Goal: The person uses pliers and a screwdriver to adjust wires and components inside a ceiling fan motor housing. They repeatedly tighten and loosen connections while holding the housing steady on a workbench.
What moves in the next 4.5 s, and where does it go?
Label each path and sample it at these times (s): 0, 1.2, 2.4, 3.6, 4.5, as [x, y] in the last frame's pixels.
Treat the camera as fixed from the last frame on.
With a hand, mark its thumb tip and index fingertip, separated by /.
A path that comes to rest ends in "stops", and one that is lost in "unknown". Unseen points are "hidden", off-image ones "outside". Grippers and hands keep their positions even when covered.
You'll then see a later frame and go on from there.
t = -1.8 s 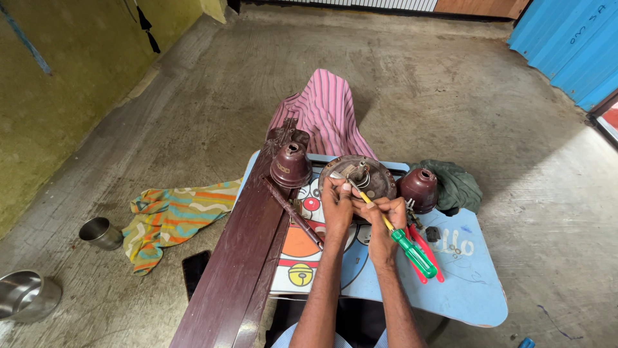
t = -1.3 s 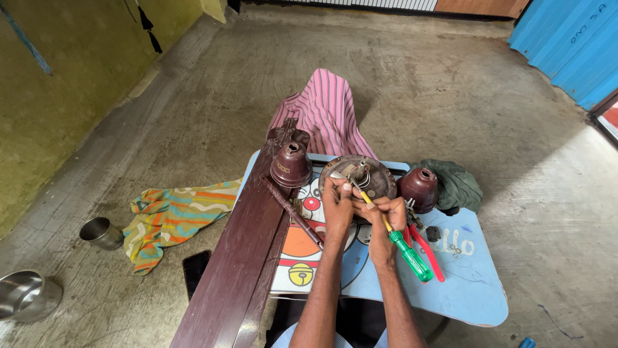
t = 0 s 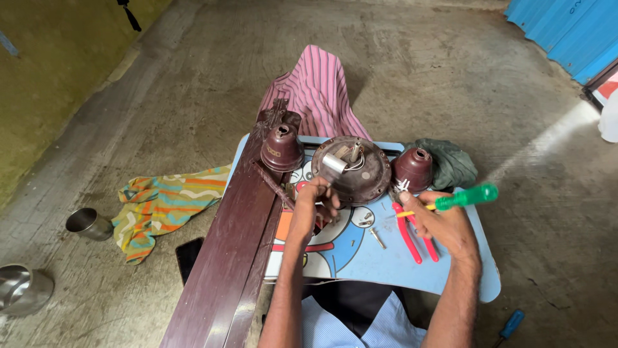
green-handled screwdriver with yellow shaft: [435, 205] [395, 188] [388, 182] [411, 172] [393, 175]
silver cylindrical capacitor: [334, 162] [334, 162] hidden [347, 178] [356, 178]
left hand: [320, 186]/[327, 193] [351, 222]/[354, 216] [356, 151]/[355, 131] [362, 169]/[349, 142] [367, 169]/[349, 146]
right hand: [404, 196]/[410, 217] [383, 191]/[387, 199] [390, 184]/[378, 181] [401, 175]/[402, 169] [383, 178]/[407, 156]

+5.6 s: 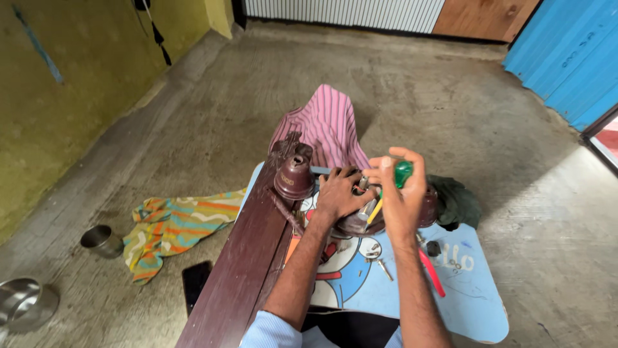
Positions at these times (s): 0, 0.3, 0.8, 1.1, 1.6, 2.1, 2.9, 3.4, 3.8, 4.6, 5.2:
green-handled screwdriver with yellow shaft: [385, 197] [379, 194] [383, 196] [383, 197] [378, 206] [371, 197] [372, 196] [378, 195] [381, 194] [392, 199] [376, 197]
left hand: [376, 196]/[361, 178] [373, 194]/[363, 178] [370, 192]/[364, 176] [369, 193]/[364, 176] [373, 194]/[367, 179] [369, 191]/[361, 180] [372, 192]/[361, 179] [372, 190]/[363, 181] [372, 191]/[364, 180] [359, 200]/[343, 185] [359, 237]/[355, 226]
right hand: [385, 161]/[393, 151] [390, 147]/[379, 157] [398, 153]/[390, 177] [399, 152]/[394, 175] [389, 163]/[392, 188] [365, 170]/[379, 154] [384, 176]/[381, 159] [389, 172]/[394, 154] [390, 173]/[396, 154] [401, 167]/[418, 146] [375, 174]/[401, 132]

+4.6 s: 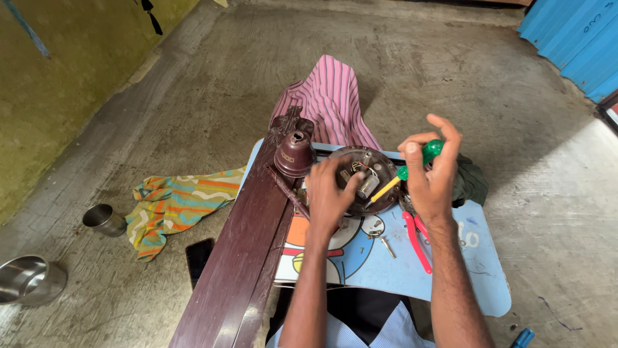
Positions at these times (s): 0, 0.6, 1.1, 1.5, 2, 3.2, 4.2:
green-handled screwdriver with yellow shaft: [399, 178] [382, 176] [388, 174] [383, 173] [374, 169] [386, 183] [390, 190]
left hand: [363, 179]/[347, 163] [362, 217]/[358, 205] [365, 213]/[354, 207] [360, 216]/[358, 203] [366, 215]/[354, 208] [367, 216]/[366, 203] [371, 214]/[368, 205]
right hand: [410, 144]/[429, 120] [382, 151]/[411, 105] [390, 162]/[403, 140] [373, 177]/[381, 158] [365, 187]/[370, 169] [384, 196]/[379, 191] [377, 203]/[384, 201]

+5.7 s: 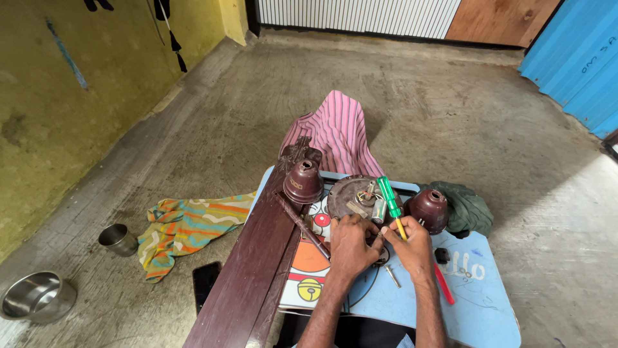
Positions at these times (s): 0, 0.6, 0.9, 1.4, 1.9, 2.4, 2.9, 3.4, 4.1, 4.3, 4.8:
green-handled screwdriver with yellow shaft: [398, 218] [399, 219] [404, 217] [394, 215] [384, 217] [408, 226] [426, 237] [405, 262] [432, 233] [435, 233] [448, 252]
small metal screw: hidden hidden [380, 230] [378, 224] [374, 219] [383, 238] [392, 255] [400, 272] stops
left hand: [381, 240]/[374, 233] [383, 237]/[375, 233] [382, 236]/[375, 231] [377, 222]/[372, 220] [368, 220]/[370, 207] [375, 230]/[383, 225] [364, 231]/[369, 227] [341, 218]/[344, 213] [340, 220]/[331, 202] [347, 222]/[328, 199] [334, 203]/[328, 194]
right hand: [383, 229]/[391, 229] [384, 229]/[392, 230] [385, 227]/[395, 230] [382, 229]/[385, 224] [378, 224]/[378, 218] [404, 235]/[405, 228] [423, 246]/[424, 240] [406, 273]/[405, 271] [429, 239]/[429, 233] [431, 239]/[439, 237] [415, 220]/[415, 208]

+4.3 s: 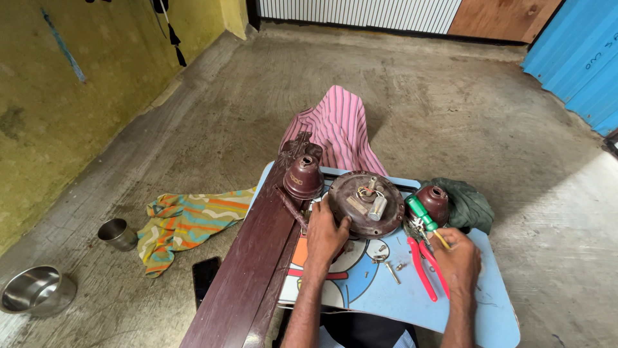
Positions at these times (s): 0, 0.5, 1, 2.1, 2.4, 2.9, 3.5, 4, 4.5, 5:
green-handled screwdriver with yellow shaft: [435, 231] [447, 248] stops
silver cylindrical capacitor: [378, 207] [378, 207] [378, 207] [378, 207] [374, 209] [380, 207] [391, 188] stops
left hand: [346, 219]/[327, 196] [333, 200]/[327, 191] [329, 194]/[328, 200] [330, 193]/[326, 200] [333, 194]/[326, 186] [365, 198]/[361, 182] [361, 195]/[358, 183] [360, 200]/[355, 182] [364, 203]/[358, 184] [361, 204]/[358, 196]
right hand: [430, 236]/[437, 235] [414, 218]/[414, 206] [397, 195]/[408, 201] [396, 196]/[402, 201] [380, 203]/[390, 190] [372, 221]/[385, 189] [390, 200]/[386, 184] [385, 206]/[387, 188] [393, 218]/[391, 206] [397, 213]/[397, 204]

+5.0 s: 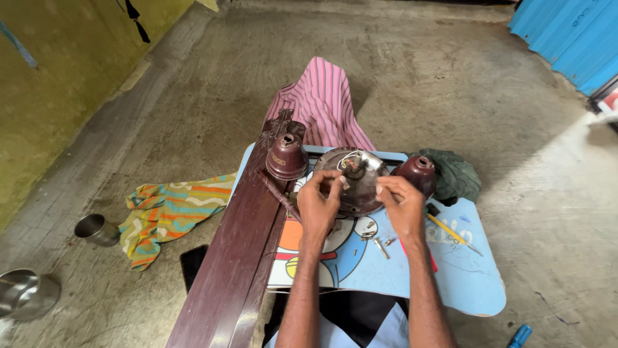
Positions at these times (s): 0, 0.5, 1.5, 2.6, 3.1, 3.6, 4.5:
green-handled screwdriver with yellow shaft: [434, 219] [434, 219] [434, 219] [446, 206] [451, 185] [427, 162] [458, 197]
blue-handled screwdriver: [517, 342] [517, 342] [473, 218] [274, 176] [250, 187] [257, 186] [295, 162]
left hand: [342, 181]/[337, 174] [424, 223]/[427, 207] [406, 217]/[405, 191] [272, 169]/[259, 167] [248, 178]/[239, 174] [246, 180]/[242, 175] [310, 160]/[308, 166]
right hand: [379, 188]/[378, 179] [425, 212]/[426, 196] [471, 223]/[482, 214] [439, 205]/[447, 194] [453, 166]/[449, 176] [400, 170]/[417, 149] [473, 205]/[475, 196]

